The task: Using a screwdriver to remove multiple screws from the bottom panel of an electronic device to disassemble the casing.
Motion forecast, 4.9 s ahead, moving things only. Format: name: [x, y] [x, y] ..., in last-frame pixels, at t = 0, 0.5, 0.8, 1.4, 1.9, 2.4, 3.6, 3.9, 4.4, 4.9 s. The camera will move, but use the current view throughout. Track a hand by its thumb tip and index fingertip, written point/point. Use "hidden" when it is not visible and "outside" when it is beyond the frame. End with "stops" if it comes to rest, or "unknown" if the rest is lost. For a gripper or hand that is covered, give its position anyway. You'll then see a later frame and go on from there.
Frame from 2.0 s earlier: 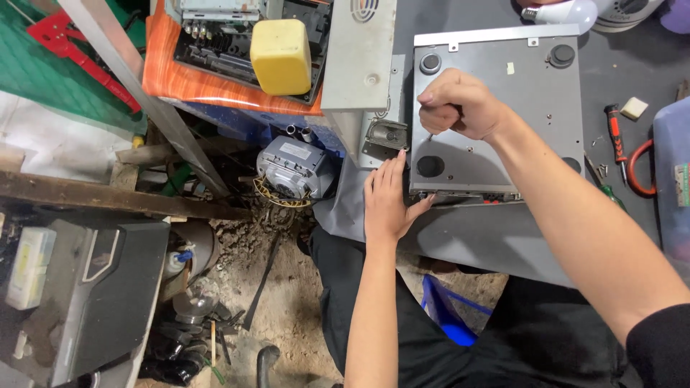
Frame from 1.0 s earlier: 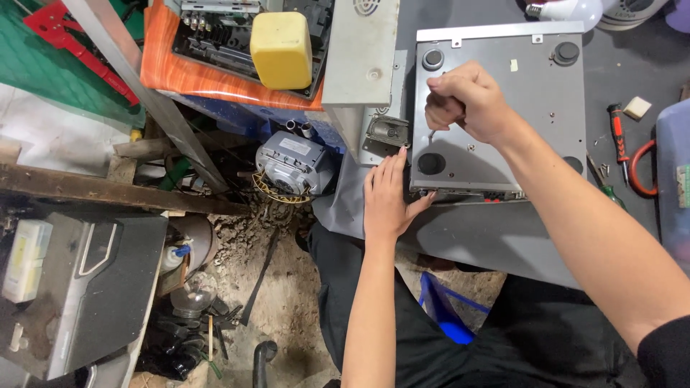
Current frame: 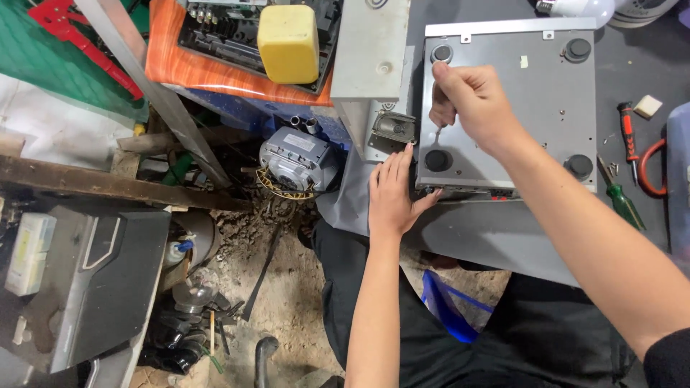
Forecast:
black and orange screwdriver: [446, 109] [454, 104] [459, 108] [456, 104] [462, 98] [461, 103] [450, 109] [451, 112] [462, 104] [448, 111]
right hand: [436, 66]/[455, 109] [438, 70]/[464, 98] [451, 83]/[497, 109] [443, 104]/[477, 113] [452, 111]/[494, 113] [450, 121]/[486, 119] [462, 111]/[471, 123] [482, 110]/[471, 123] [457, 118]/[483, 122] [479, 118]/[466, 126]

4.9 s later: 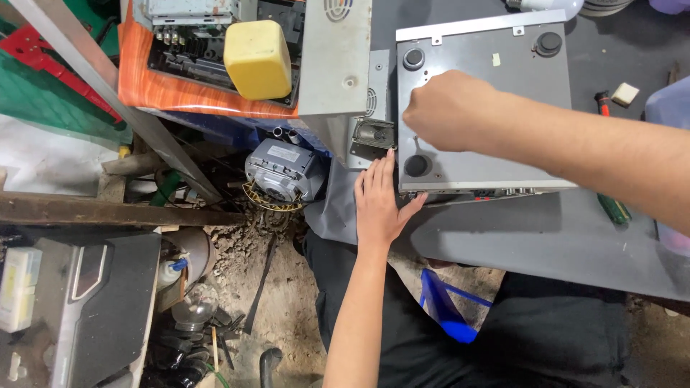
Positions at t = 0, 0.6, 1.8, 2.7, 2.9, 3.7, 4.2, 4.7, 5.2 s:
right hand: [455, 118]/[444, 127] [415, 130]/[415, 115] [397, 93]/[426, 123] [410, 56]/[425, 102] [423, 46]/[440, 94] [427, 76]/[436, 114] [425, 81]/[453, 96] [422, 67]/[440, 97] [435, 69]/[454, 95]

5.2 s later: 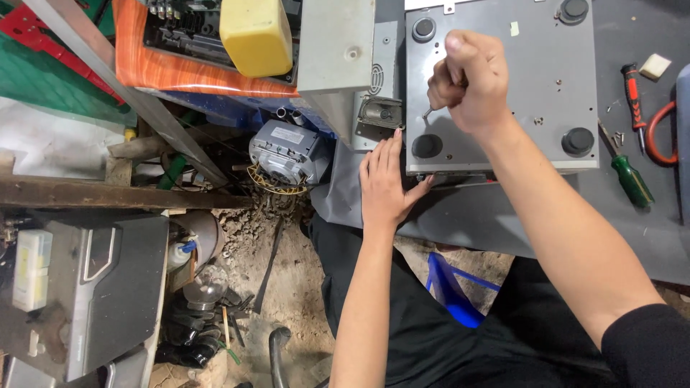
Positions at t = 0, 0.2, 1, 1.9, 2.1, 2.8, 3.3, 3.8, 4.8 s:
right hand: [449, 43]/[469, 73] [439, 59]/[471, 72] [443, 56]/[453, 102] [435, 40]/[435, 54] [447, 31]/[450, 75] [456, 20]/[452, 61] [432, 32]/[437, 59] [434, 35]/[460, 67] [411, 50]/[420, 69]

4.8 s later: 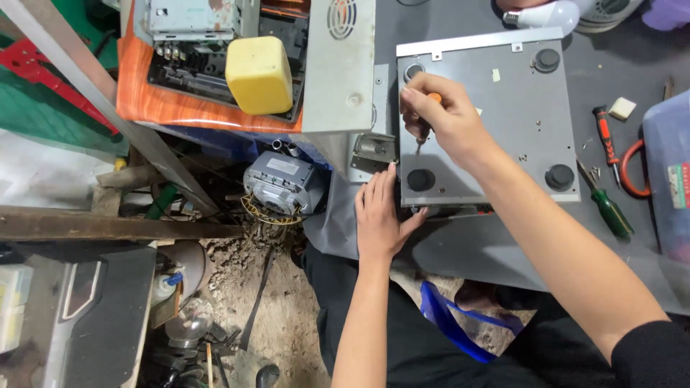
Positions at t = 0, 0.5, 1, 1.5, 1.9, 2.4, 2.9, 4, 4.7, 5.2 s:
black and orange screwdriver: [426, 122] [442, 105] [425, 111] [427, 107] [422, 116] [416, 118] [413, 119] [423, 121] stops
right hand: [404, 92]/[412, 109] [465, 42]/[444, 100] [427, 67]/[418, 110] [413, 74]/[421, 117] [409, 82]/[426, 130] [412, 82]/[407, 118] [393, 97]/[408, 113] [407, 91]/[439, 116] [414, 108]/[440, 123] [437, 83]/[423, 104]

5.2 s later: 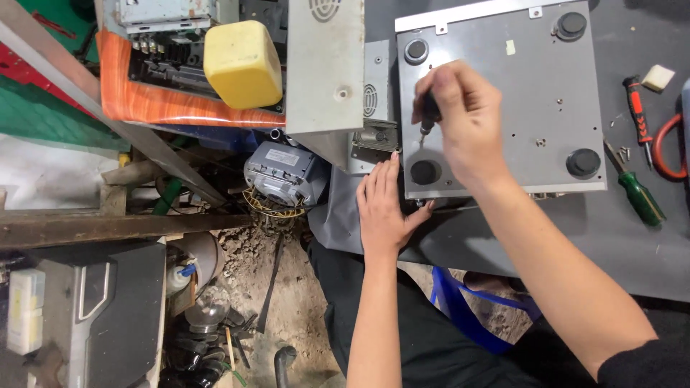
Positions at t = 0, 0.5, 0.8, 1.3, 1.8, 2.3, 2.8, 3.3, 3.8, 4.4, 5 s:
right hand: [442, 72]/[427, 95] [426, 81]/[460, 114] [412, 93]/[423, 104] [406, 95]/[444, 117] [447, 69]/[460, 108] [428, 71]/[429, 97] [432, 63]/[430, 98] [432, 90]/[469, 110] [419, 102]/[449, 116] [420, 120]/[445, 134] [431, 134]/[432, 143]

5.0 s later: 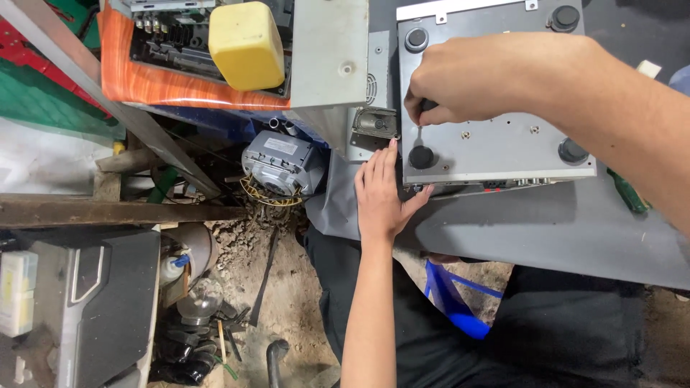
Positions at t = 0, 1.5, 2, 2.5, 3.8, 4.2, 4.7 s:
black and orange screwdriver: [427, 106] [429, 104] [430, 106] [503, 106] [521, 121] [562, 101] [590, 107]
left hand: [433, 186]/[395, 144] [432, 187]/[394, 144] [432, 187]/[394, 145] [429, 190]/[393, 144] [453, 186]/[410, 170] [447, 183]/[409, 167] [440, 182]/[411, 169]
right hand: [429, 116]/[430, 126] [420, 113]/[474, 113] [452, 106]/[474, 109] [498, 109]/[500, 109] [522, 114]/[523, 110] [573, 85]/[574, 95] [608, 86]/[604, 101]

